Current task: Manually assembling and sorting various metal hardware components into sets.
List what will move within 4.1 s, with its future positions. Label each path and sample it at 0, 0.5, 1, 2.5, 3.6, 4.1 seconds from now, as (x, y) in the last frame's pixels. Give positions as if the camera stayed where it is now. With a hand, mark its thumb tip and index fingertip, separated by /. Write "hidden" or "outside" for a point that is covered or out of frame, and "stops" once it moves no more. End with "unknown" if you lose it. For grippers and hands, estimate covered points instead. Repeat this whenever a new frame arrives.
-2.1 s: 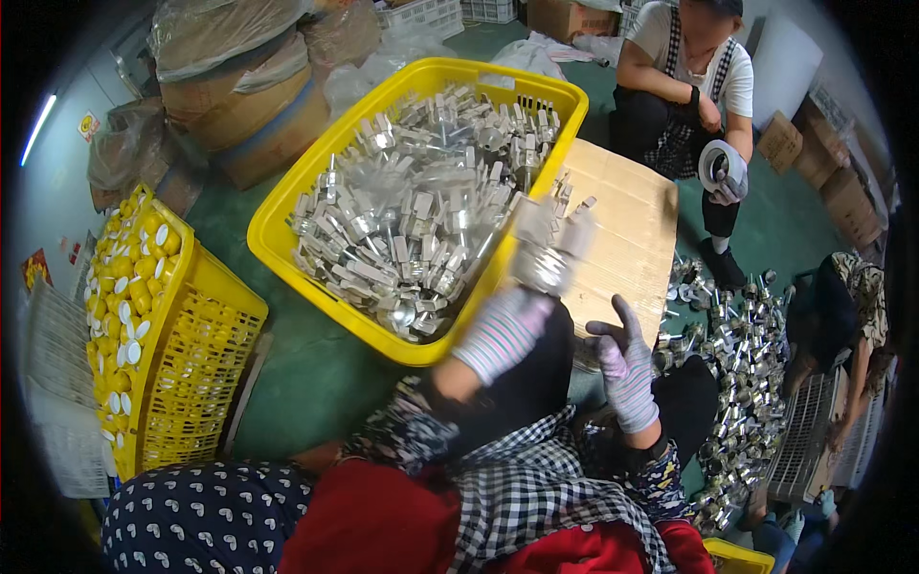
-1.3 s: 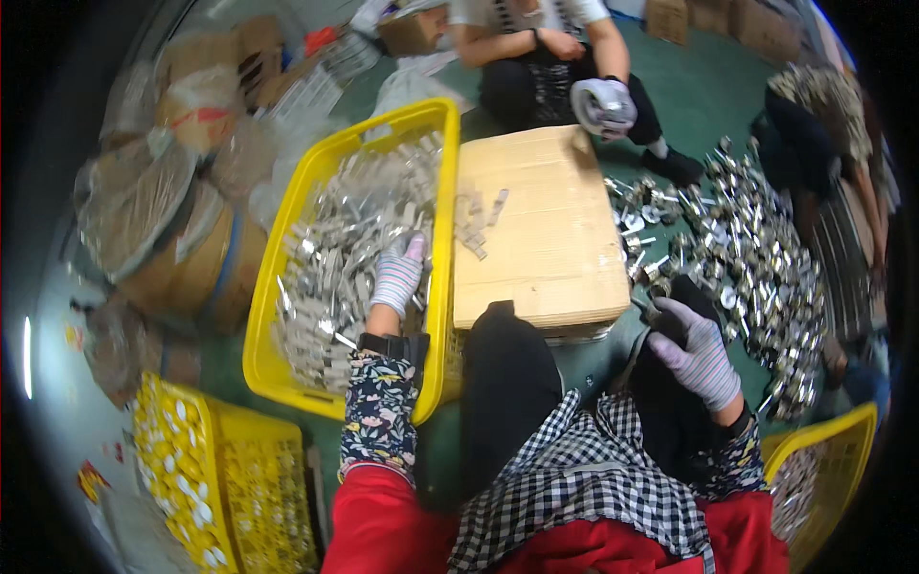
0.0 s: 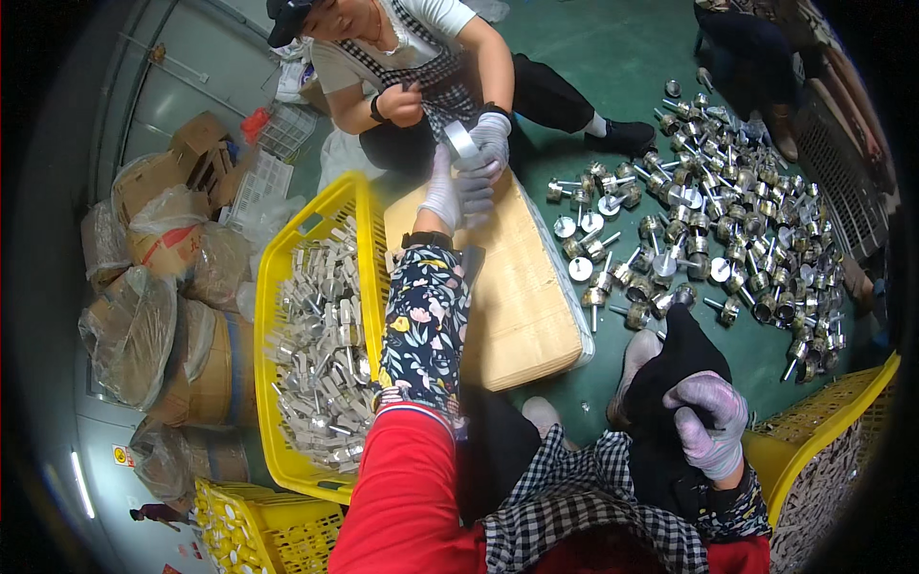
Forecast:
strip of clear tape: hidden (464, 176) (517, 262) hidden hidden (498, 263)
handful of flat metal latches: hidden hidden hidden (801, 457) (426, 325) (429, 326)
left hand: (440, 144)/(489, 181) (483, 170)/(483, 187) (534, 314)/(542, 326) (494, 339)/(499, 353) (546, 351)/(542, 349) (529, 352)/(538, 359)
right hand: (678, 412)/(680, 396) (674, 410)/(676, 393) (781, 398)/(801, 349) (791, 464)/(809, 448) (412, 319)/(419, 287) (866, 285)/(878, 253)

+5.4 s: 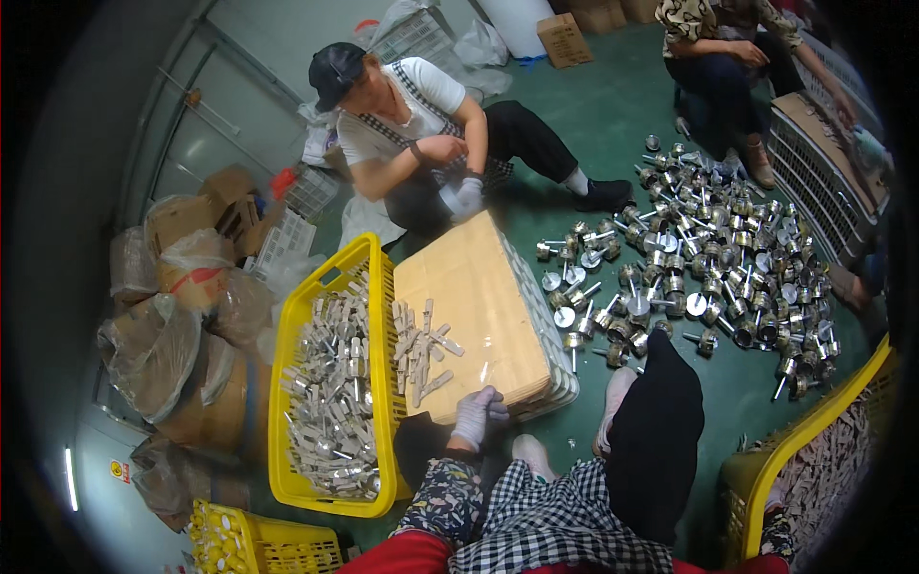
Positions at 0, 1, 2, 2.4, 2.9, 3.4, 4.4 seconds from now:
handful of flat metal latches: hidden (848, 469) (425, 336) stops
left hand: (491, 388)/(500, 399) (500, 381)/(510, 390) (536, 382)/(543, 389) (495, 379)/(503, 389) (478, 378)/(480, 392) (467, 381)/(465, 395) (497, 381)/(503, 395)

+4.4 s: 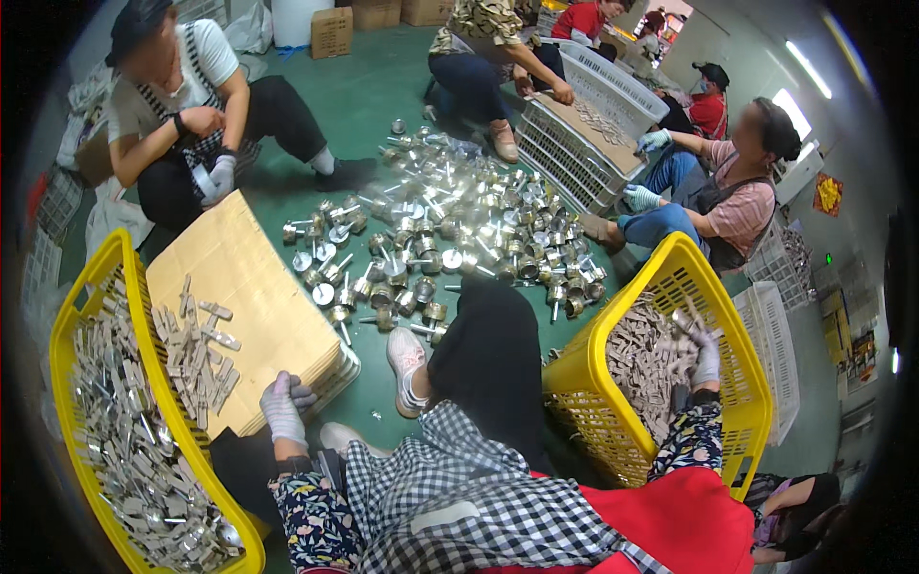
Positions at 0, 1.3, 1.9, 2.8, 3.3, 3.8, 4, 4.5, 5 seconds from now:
handful of flat metal latches: (689, 327) (193, 313) (191, 315) (191, 315) (191, 315) hidden hidden hidden hidden
flat metal latch: hidden hidden hidden (229, 370) (323, 314) (301, 328) (300, 331) stops
left hand: (284, 370)/(294, 383) (310, 367)/(323, 373) (343, 379)/(334, 374) (311, 367)/(316, 372) (324, 349)/(340, 354) (328, 358)/(340, 360) (329, 365)/(345, 371) stops
right hand: (696, 330)/(697, 318) (200, 308)/(210, 285) (238, 373)/(216, 349) (242, 360)/(245, 344) (344, 310)/(341, 294) (318, 311)/(317, 311) (317, 315)/(319, 316) (316, 318)/(319, 317) (318, 320)/(328, 311)

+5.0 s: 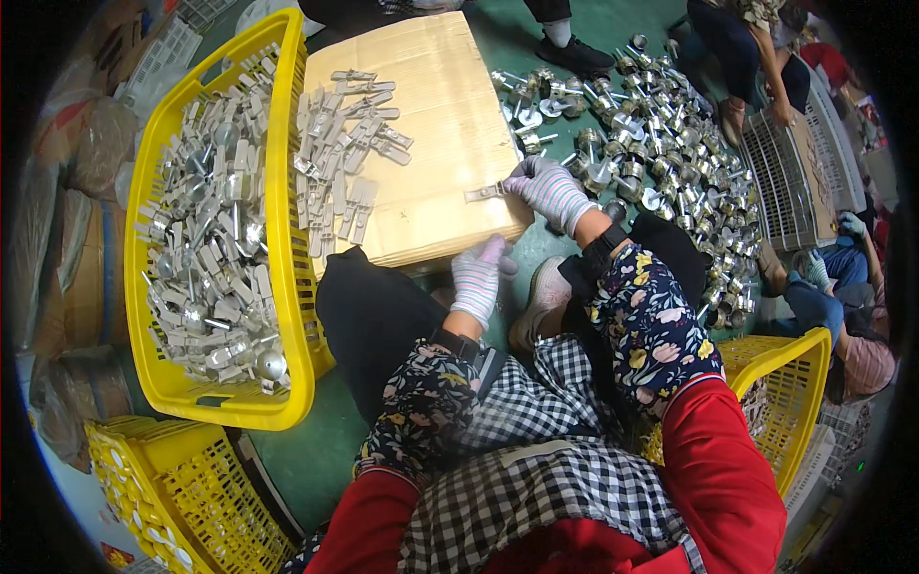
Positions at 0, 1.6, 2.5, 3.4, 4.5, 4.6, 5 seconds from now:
flat metal latch: hidden (366, 208) (486, 166) stops
right hand: (509, 185)/(520, 179) (392, 203)/(394, 188) (505, 159)/(506, 159) (488, 147)/(501, 121) (498, 137)/(500, 139) stops

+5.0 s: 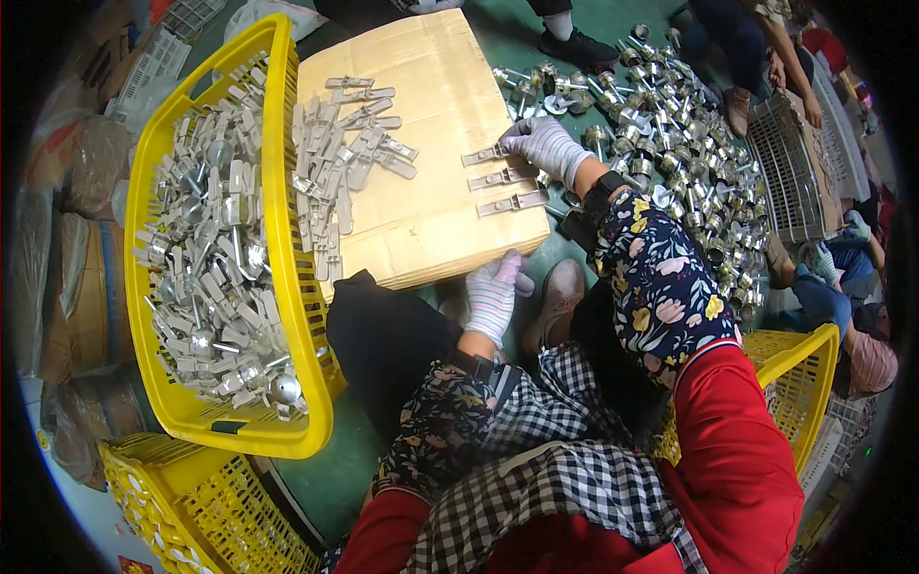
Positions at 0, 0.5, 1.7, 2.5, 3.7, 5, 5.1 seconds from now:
flat metal latch: hidden hidden (417, 133) (480, 136) stops
flat metal latch: hidden hidden (363, 229) (363, 229) (355, 238) (470, 115) (470, 115)
left hand: (515, 252)/(524, 265) (516, 247)/(528, 259) (504, 247)/(509, 250) (513, 254)/(522, 267) (515, 258)/(517, 247) (516, 260)/(525, 274) (516, 260)/(525, 274)
right hand: (502, 146)/(507, 145) (509, 139)/(526, 117) (434, 149)/(428, 128) (495, 127)/(499, 126) (387, 217)/(402, 203) (490, 107)/(493, 106) (490, 107)/(492, 106)

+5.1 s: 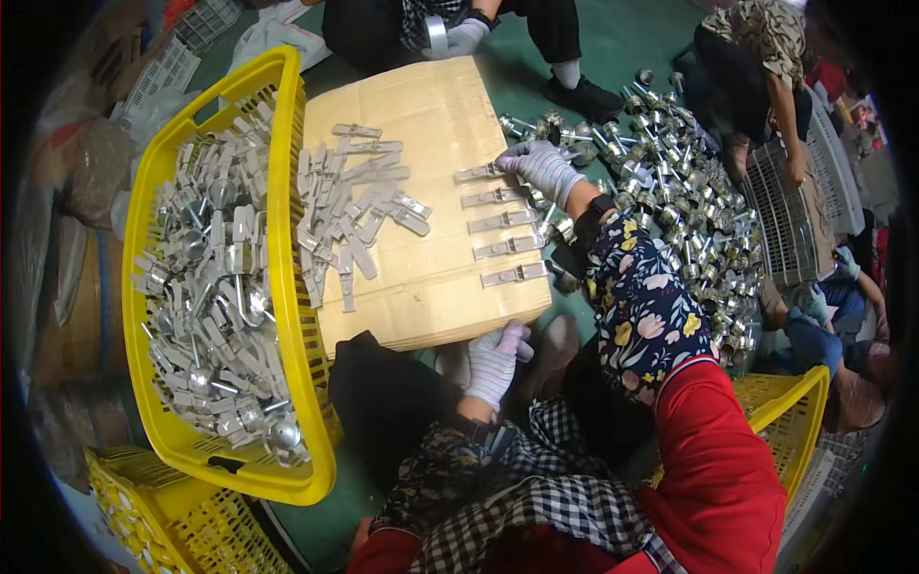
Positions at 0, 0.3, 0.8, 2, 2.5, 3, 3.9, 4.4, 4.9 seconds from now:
flat metal latch: hidden hidden hidden (390, 278) (458, 140) (476, 151) stops
left hand: (518, 322)/(526, 335) (518, 323)/(527, 336) (518, 319)/(527, 333) (538, 318)/(538, 310) (523, 322)/(531, 334) (521, 329)/(528, 338) (512, 326)/(522, 336) (496, 313)/(501, 319) (488, 315)/(492, 328)
right hand: (500, 165)/(502, 162) (500, 165)/(502, 163) (503, 165)/(519, 154) (414, 255)/(408, 240) (484, 136)/(486, 132) (496, 144)/(498, 145) (497, 152)/(522, 124) (697, 350)/(695, 351) (606, 333)/(611, 317)

